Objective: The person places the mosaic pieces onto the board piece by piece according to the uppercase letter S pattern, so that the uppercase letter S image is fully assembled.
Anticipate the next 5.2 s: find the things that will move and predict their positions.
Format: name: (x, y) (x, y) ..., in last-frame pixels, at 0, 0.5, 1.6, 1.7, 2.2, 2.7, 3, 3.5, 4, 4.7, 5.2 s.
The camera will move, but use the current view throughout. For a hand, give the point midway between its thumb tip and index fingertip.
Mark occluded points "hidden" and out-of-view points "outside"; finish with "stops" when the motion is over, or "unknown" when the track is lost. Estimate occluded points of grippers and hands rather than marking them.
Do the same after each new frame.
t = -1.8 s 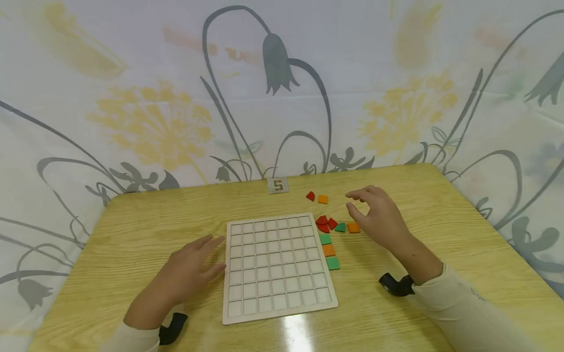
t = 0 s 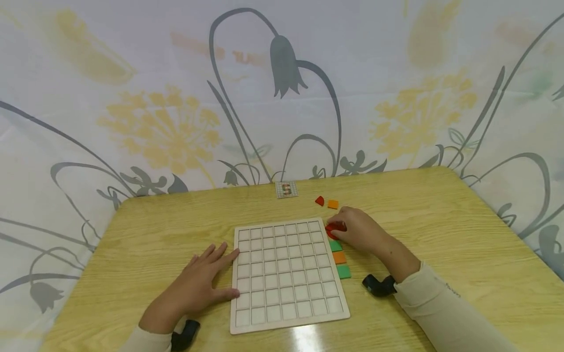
red quarter-circle mosaic piece: (331, 228) (331, 228) (331, 229) (331, 229) (331, 228) (332, 227) (330, 223) (320, 212) (308, 206) (300, 218) (299, 220)
right hand: (330, 228) (331, 230) (334, 232) (335, 230) (335, 229) (334, 228) (331, 226) (320, 214) (307, 205) (300, 219) (298, 220)

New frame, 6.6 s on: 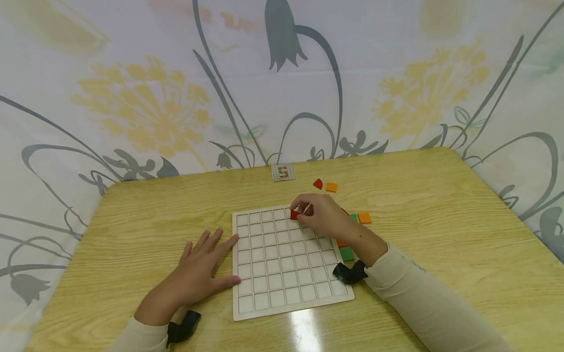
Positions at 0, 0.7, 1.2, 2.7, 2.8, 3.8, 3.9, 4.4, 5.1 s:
right hand: (295, 214) (295, 219) (294, 219) (293, 223) (293, 223) (292, 223) (292, 223) (302, 208) (326, 187)

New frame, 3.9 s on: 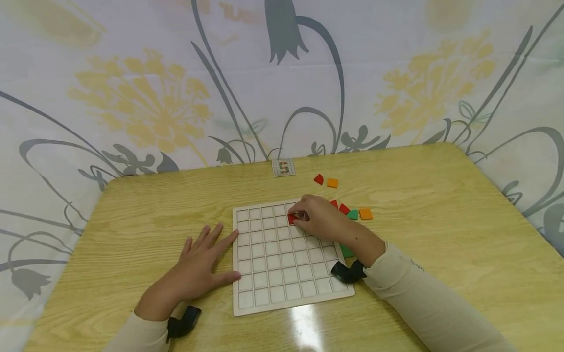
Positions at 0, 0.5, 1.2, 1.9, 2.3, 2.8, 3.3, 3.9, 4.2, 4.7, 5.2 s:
orange square mosaic piece: (332, 183) (332, 183) (332, 183) (332, 183) (333, 182) (334, 185) (335, 188) (320, 188) (304, 193) (285, 201) (280, 218)
right hand: (293, 219) (303, 204) (327, 182) (329, 177) (329, 184) (332, 187) (333, 190) (317, 191) (303, 196) (284, 204) (279, 220)

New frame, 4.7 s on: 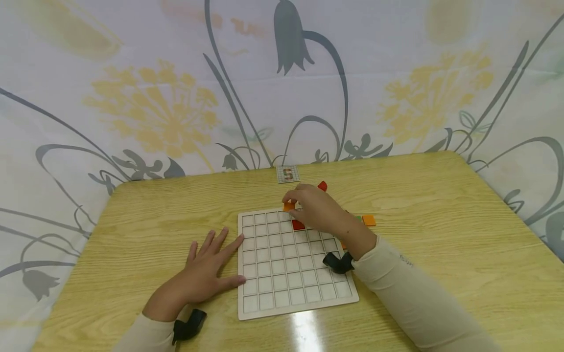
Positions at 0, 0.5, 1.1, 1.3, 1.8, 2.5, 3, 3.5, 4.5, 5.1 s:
orange square mosaic piece: (289, 206) (284, 224) stops
right hand: (288, 210) (283, 226) (285, 227) (285, 227) (285, 228) (290, 208) (316, 186) (323, 184) (329, 191) (330, 193)

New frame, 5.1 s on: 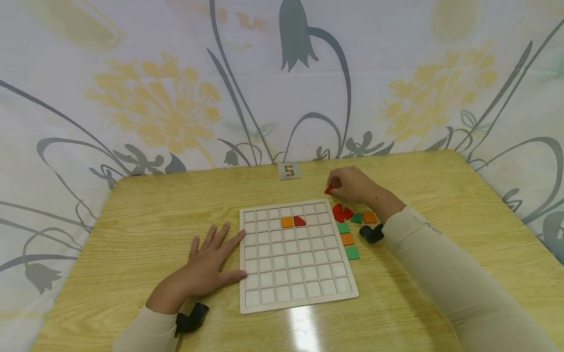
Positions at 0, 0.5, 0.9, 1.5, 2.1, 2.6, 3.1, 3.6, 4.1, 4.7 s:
red quarter-circle mosaic piece: (329, 190) (320, 185) (307, 185) (283, 189) (276, 197) (274, 207) (275, 217) (274, 221) stops
right hand: (331, 190) (321, 187) (308, 187) (285, 192) (278, 198) (273, 204) (276, 216) (276, 221) stops

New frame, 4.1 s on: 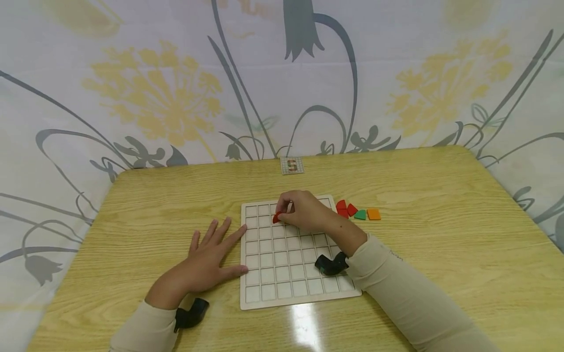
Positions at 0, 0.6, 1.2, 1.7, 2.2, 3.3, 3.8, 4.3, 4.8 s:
right hand: (279, 216) (279, 218) (278, 219) (277, 217) (282, 209) (352, 199) (368, 211) (370, 214) (372, 216)

